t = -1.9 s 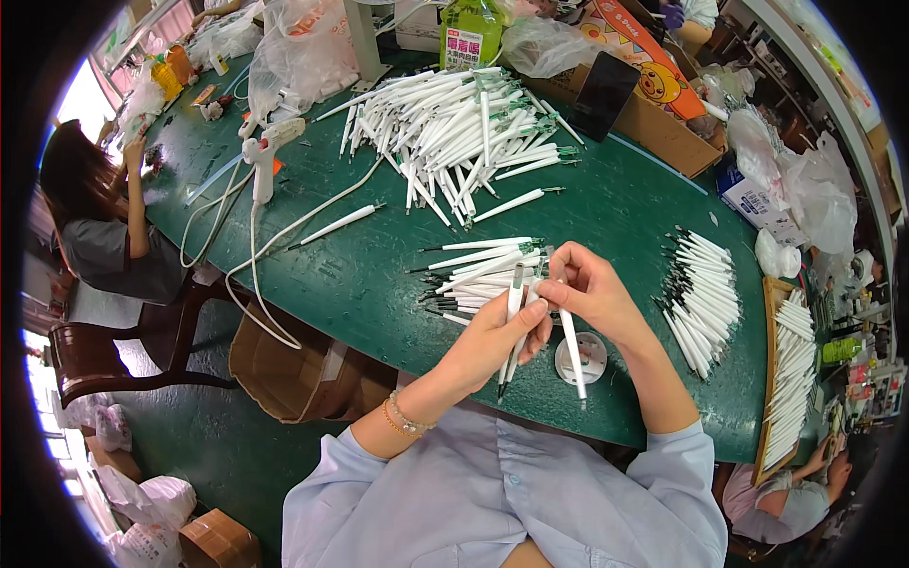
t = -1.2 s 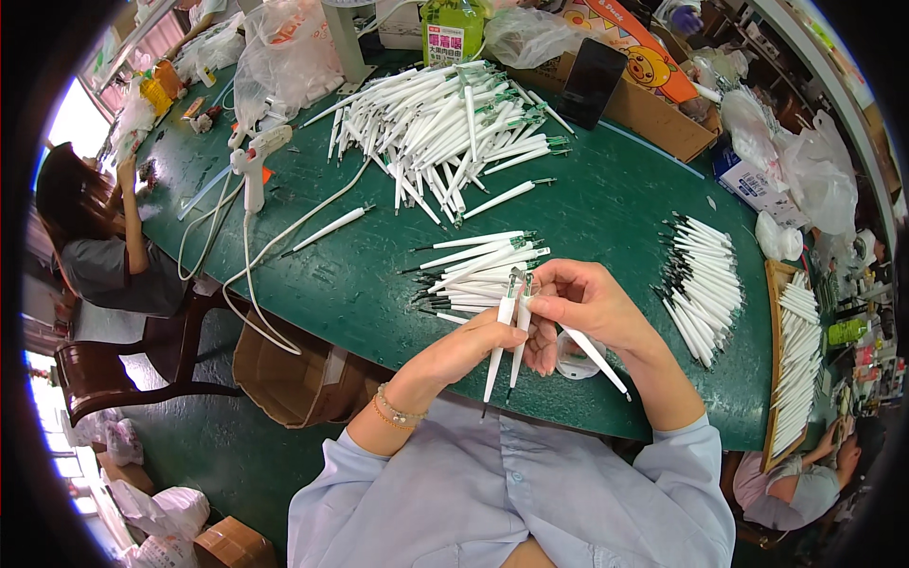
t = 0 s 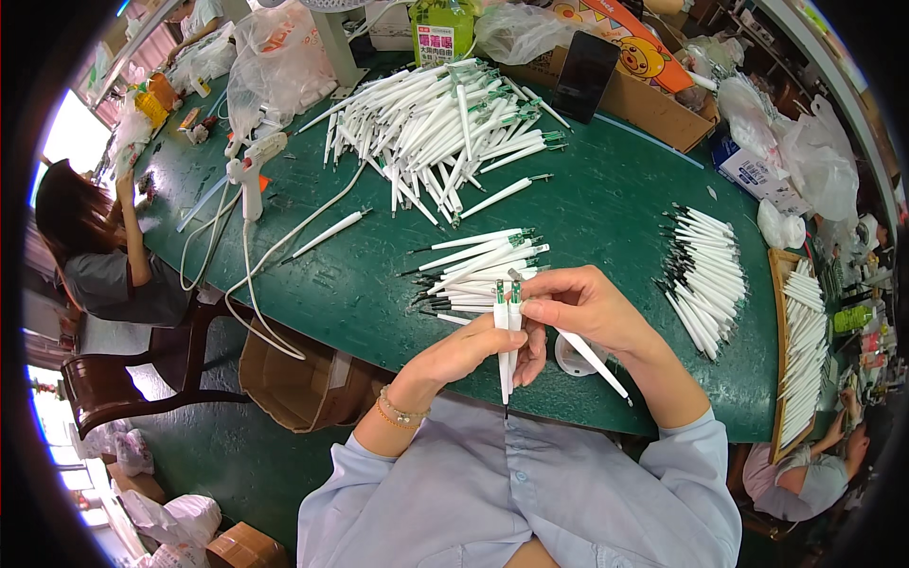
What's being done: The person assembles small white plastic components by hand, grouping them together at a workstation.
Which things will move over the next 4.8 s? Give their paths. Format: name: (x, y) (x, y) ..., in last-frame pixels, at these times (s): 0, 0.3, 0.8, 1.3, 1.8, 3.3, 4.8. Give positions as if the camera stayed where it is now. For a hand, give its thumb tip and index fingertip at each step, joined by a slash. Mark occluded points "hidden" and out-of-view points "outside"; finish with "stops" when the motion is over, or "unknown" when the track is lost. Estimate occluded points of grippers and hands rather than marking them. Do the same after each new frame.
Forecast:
pair of white stylus pens: (507, 341) (501, 314) (508, 319) (489, 323) (487, 328) (486, 326) (494, 242)
white stylus pen: (588, 355) (570, 340) (547, 322) (521, 319) (520, 323) (516, 324) (503, 237)
left hand: (528, 336)/(532, 356) (524, 308)/(536, 328) (538, 308)/(551, 302) (526, 317)/(534, 305) (519, 319)/(534, 313) (519, 314)/(534, 308) (503, 245)/(494, 232)
right hand: (531, 309)/(511, 301) (530, 295)/(521, 271) (532, 291)/(545, 226) (555, 270)/(542, 253) (549, 279)/(525, 266) (542, 283)/(518, 273) (551, 183)/(550, 168)

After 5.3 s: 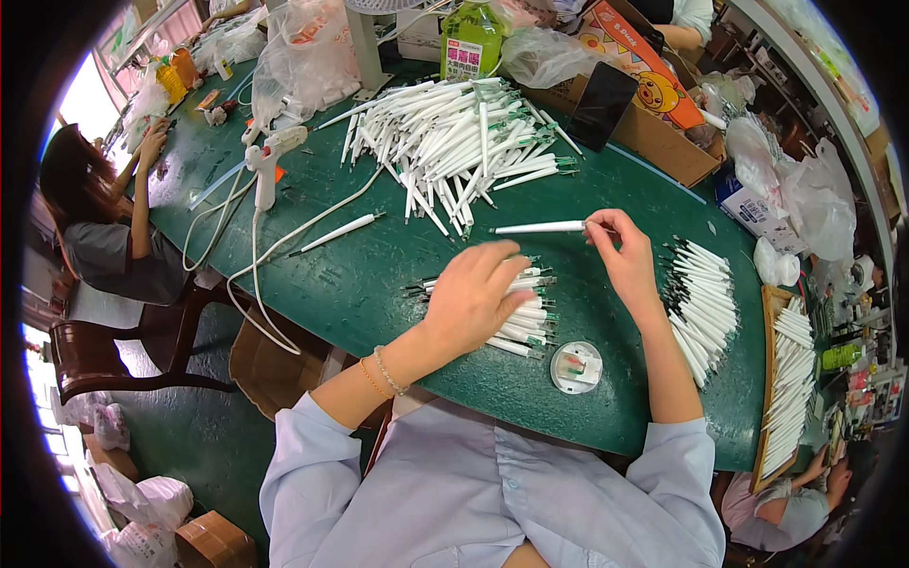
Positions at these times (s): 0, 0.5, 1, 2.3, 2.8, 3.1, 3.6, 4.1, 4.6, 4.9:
white stylus pen: (551, 227) (546, 278) (541, 300) (535, 303) (492, 269) hidden hidden hidden hidden hidden
white stylus pen: (530, 176) (530, 176) (530, 176) (530, 176) (530, 178) (549, 209) (563, 232) (569, 250) (570, 256) (562, 251)
left hand: (529, 299)/(529, 255) (548, 284)/(547, 269) (539, 288)/(560, 290) (529, 287)/(554, 292) (531, 300)/(532, 278) (534, 263)/(541, 223) (558, 248)/(558, 228) (556, 244)/(563, 260) (559, 249)/(568, 262) (553, 244)/(563, 257)
right hand: (593, 226)/(591, 223) (584, 253)/(580, 236) (571, 272)/(558, 250) (558, 287)/(537, 263) (554, 185)/(557, 169) (573, 218)/(583, 211) (610, 218)/(603, 206) (605, 223)/(589, 212) (600, 226)/(582, 215) (582, 230)/(565, 213)

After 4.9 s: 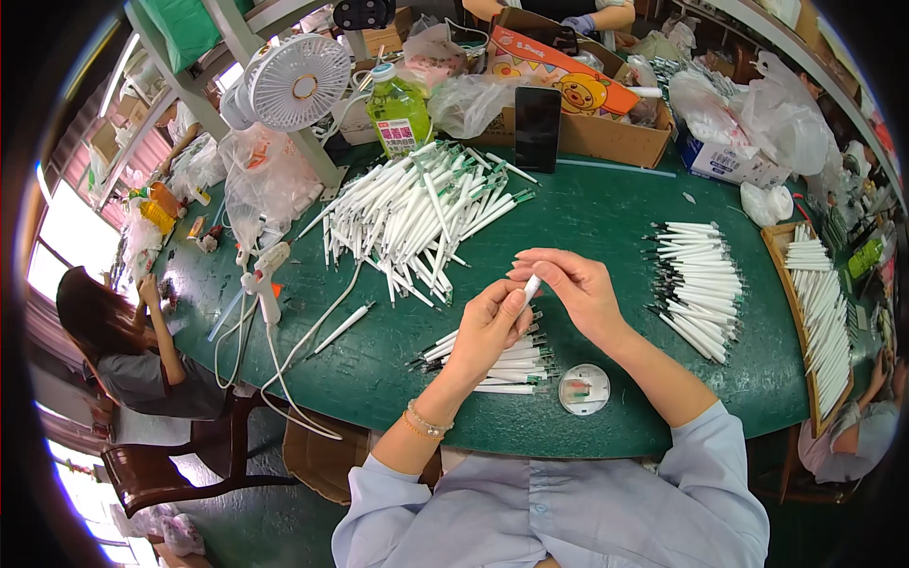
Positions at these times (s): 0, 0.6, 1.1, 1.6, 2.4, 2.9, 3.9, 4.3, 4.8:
white stylus pen: (525, 295) (447, 286) (484, 290) (483, 292) (494, 295) (496, 295) (458, 288) (444, 288) (445, 290)
white stylus pen: (491, 217) (506, 236) (503, 277) (504, 284) (518, 293) (519, 293) (469, 283) (456, 284) (456, 285)
white stylus pen: hidden hidden (490, 220) (490, 220) (490, 220) (490, 220) (495, 228) (525, 239) (483, 296)
left hand: (519, 289)/(536, 295) (467, 263)/(479, 255) (505, 286)/(512, 272) (507, 286)/(515, 284) (511, 288)/(533, 292) (511, 292)/(533, 293) (474, 263)/(489, 259) stops
right hand: (539, 268)/(521, 257) (530, 234)/(540, 226) (541, 250)/(528, 234) (539, 245)/(539, 241) (538, 253)/(527, 243) (537, 251)/(526, 245) (501, 212)/(506, 206) (519, 223)/(527, 215) (496, 281)/(498, 267)

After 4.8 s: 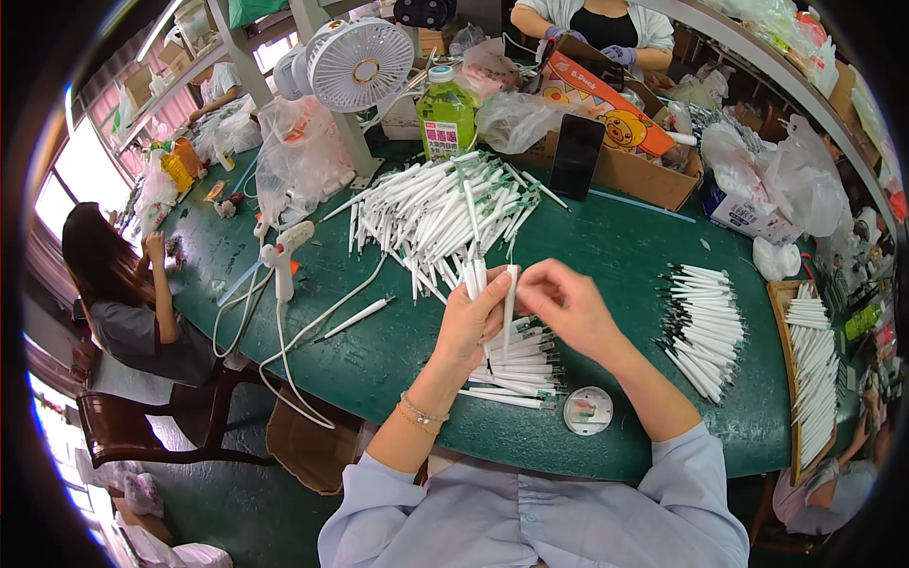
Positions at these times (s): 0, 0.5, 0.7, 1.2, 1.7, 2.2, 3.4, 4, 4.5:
white stylus pen: (473, 295) (494, 301) (498, 301) (501, 307) (501, 309) (499, 304) (462, 290) (476, 291) (491, 306)
white stylus pen: (483, 293) (507, 301) (509, 300) (513, 304) (514, 307) (510, 302) (471, 288) (483, 288) (498, 302)
white stylus pen: (508, 307) (526, 326) (529, 324) (530, 328) (533, 330) (527, 330) (480, 285) (489, 294) (504, 309)
white stylus pen: hidden hidden hidden hidden hidden hidden (529, 289) (521, 317) (532, 305)
left hand: (504, 276)/(514, 274) (526, 297)/(537, 299) (535, 301)/(541, 302) (532, 297)/(549, 305) (534, 303)/(549, 314) (530, 297)/(541, 304) (500, 276)/(504, 271) (524, 299)/(515, 282) (529, 317)/(534, 304)
right hand: (525, 294)/(527, 281) (549, 268)/(545, 264) (556, 265)/(561, 263) (555, 271)/(554, 262) (553, 274)/(552, 267) (542, 284)/(540, 279) (544, 288)/(531, 266) (552, 303)/(531, 259) (554, 274)/(547, 269)

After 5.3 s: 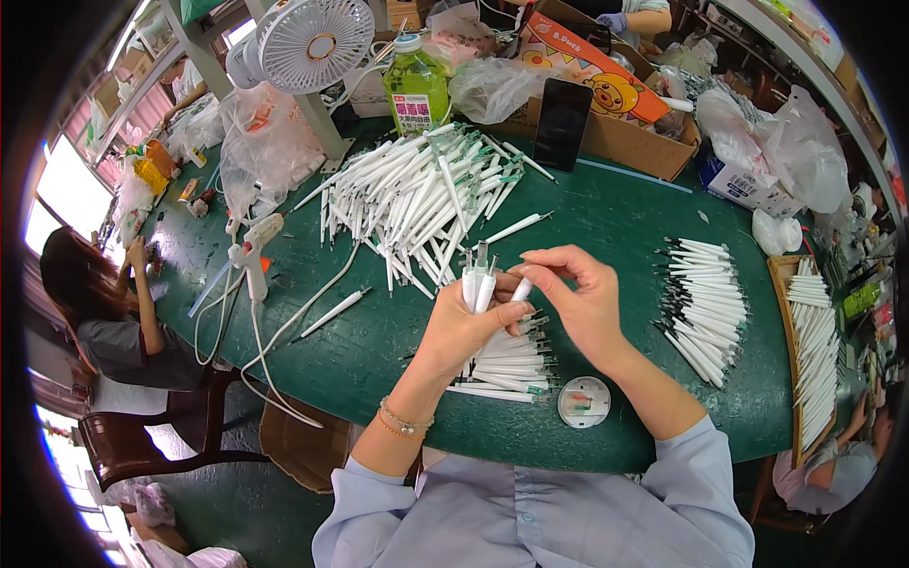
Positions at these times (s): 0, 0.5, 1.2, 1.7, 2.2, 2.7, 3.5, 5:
white stylus pen: (469, 293) (429, 289) (430, 289) (469, 288) (462, 290) (459, 298) (462, 301) (457, 286)
white stylus pen: (477, 288) (436, 286) (436, 285) (477, 283) (473, 287) (471, 294) (473, 298) (468, 283)
white stylus pen: (484, 295) (442, 288) (443, 287) (482, 291) (478, 293) (474, 301) (476, 306) (473, 288)
white stylus pen: (518, 295) (451, 280) (448, 282) (490, 283) (487, 288) (486, 297) (489, 300) (482, 282)
white stylus pen: (514, 229) (514, 229) (538, 247) (512, 282) (504, 285) (506, 298) (519, 302) (508, 298)
left hand: (524, 307)/(520, 286) (429, 242)/(446, 234) (445, 245)/(455, 237) (510, 289)/(509, 272) (513, 292)/(516, 279) (515, 300)/(522, 280) (520, 307)/(524, 285) (506, 284)/(510, 268)
right hand: (532, 274)/(527, 257) (496, 206)/(495, 182) (576, 239)/(575, 235) (547, 287)/(536, 243) (560, 240)/(549, 210) (554, 247)/(544, 222) (554, 248)/(541, 231) (548, 243)/(535, 226)

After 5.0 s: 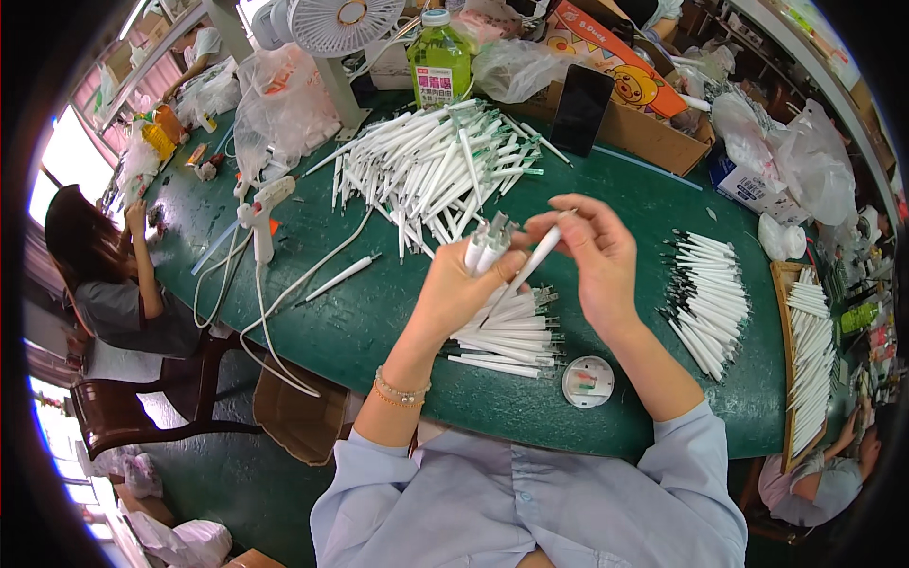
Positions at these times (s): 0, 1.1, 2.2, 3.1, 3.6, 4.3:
white stylus pen: (473, 256) (506, 321) (493, 310) (486, 311) (478, 309) hidden
white stylus pen: (484, 253) (519, 314) (506, 307) (499, 308) (491, 306) hidden
white stylus pen: (489, 258) (523, 322) (509, 314) (502, 317) (494, 315) hidden
white stylus pen: (498, 253) (535, 308) (520, 303) (515, 307) (507, 304) hidden
white stylus pen: (535, 258) (555, 295) (541, 296) (537, 300) (527, 303) hidden
left hand: (522, 256)/(526, 242) (561, 309)/(558, 284) (549, 298)/(550, 302) (541, 304)/(547, 299) (533, 303)/(540, 299) (535, 342)/(528, 276)
right hand: (567, 218)/(554, 202) (580, 257)/(546, 271) (565, 243)/(536, 230) (553, 249)/(532, 245) (547, 262)/(514, 254) (543, 211)/(542, 199)

